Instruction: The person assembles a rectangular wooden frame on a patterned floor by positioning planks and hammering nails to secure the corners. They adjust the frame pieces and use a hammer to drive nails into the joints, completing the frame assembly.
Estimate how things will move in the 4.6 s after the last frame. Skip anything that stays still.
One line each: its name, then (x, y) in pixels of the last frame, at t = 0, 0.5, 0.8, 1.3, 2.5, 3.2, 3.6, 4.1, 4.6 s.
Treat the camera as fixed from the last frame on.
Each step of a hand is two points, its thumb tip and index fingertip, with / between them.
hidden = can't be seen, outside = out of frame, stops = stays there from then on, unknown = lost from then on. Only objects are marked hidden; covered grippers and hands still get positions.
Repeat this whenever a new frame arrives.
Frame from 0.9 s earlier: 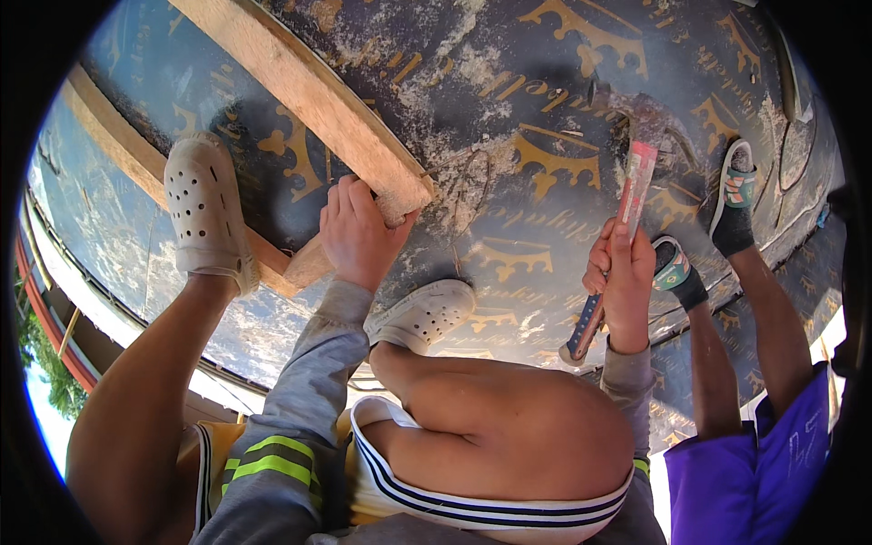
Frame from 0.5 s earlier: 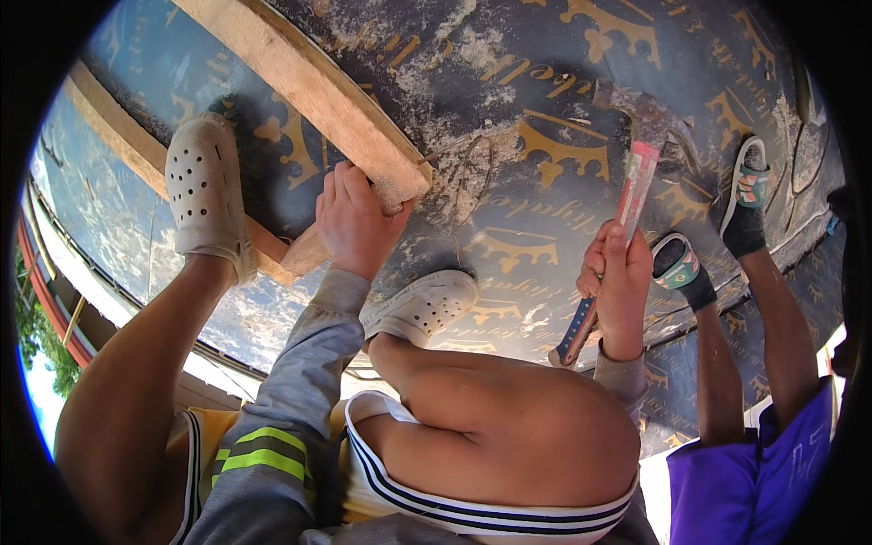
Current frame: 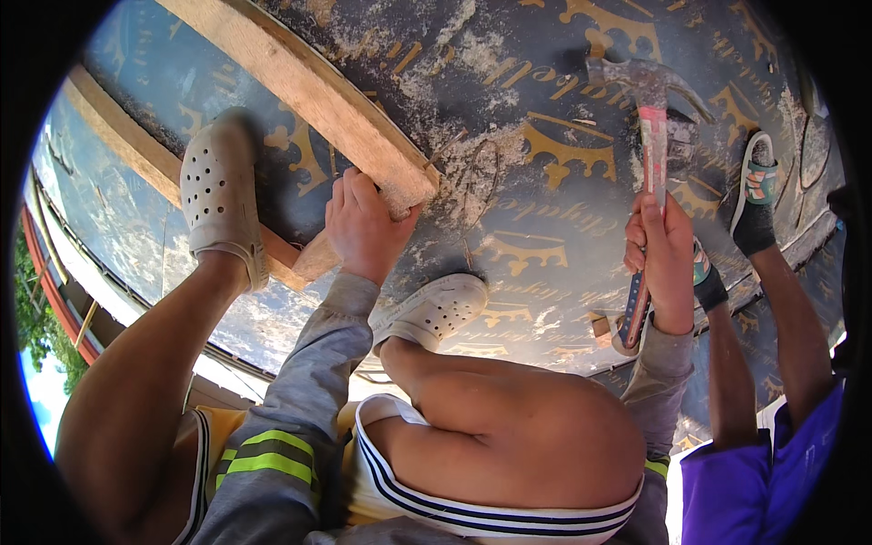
claw hammer with red and blue handle: (654, 174) (580, 167) (564, 185) (649, 165) (650, 153) (643, 156) (576, 187) (531, 195) (638, 164)
rectangular wooden frame: (293, 79) (294, 80) (285, 77) (280, 82) (269, 64) (260, 67) (264, 63) (262, 66) (261, 73)
left hand: (414, 201)/(374, 184) (417, 205)/(378, 185) (413, 209)/(375, 186) (407, 205)/(365, 172) (410, 201)/(365, 175) (404, 203)/(358, 176) stops
right hand: (645, 190)/(635, 214) (588, 185)/(600, 215) (563, 207)/(570, 231) (637, 180)/(632, 209) (627, 164)/(622, 194) (612, 171)/(606, 200) (567, 197)/(560, 220) (539, 206)/(550, 230) (622, 163)/(618, 192)

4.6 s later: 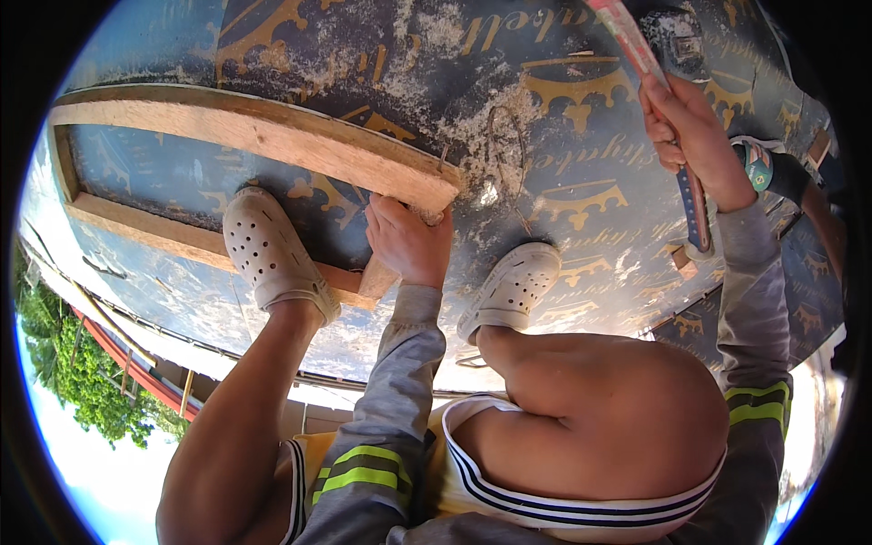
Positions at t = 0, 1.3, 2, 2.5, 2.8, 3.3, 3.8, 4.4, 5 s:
claw hammer with red and blue handle: (654, 79) (580, 150) (585, 148) (621, 134) (655, 116) (527, 211) (633, 175) (578, 229) (417, 296)
rectangular wooden frame: (259, 131) (243, 130) (239, 132) (254, 128) (254, 136) (250, 139) (241, 155) (145, 279) (145, 279)
left hand: (441, 196)/(386, 186) (440, 203)/(396, 197) (438, 210)/(389, 195) (444, 214)/(399, 201) (440, 210)/(398, 202) (439, 211)/(398, 206) (448, 225)/(401, 194) (301, 352)/(322, 338) (329, 417)/(338, 415)
right hand: (637, 83)/(647, 115) (587, 169)/(592, 184) (592, 160)/(598, 181) (624, 154)/(615, 169) (652, 135)/(633, 157) (534, 220)/(548, 236) (620, 201)/(623, 205) (567, 254)/(578, 260) (420, 315)/(423, 317)

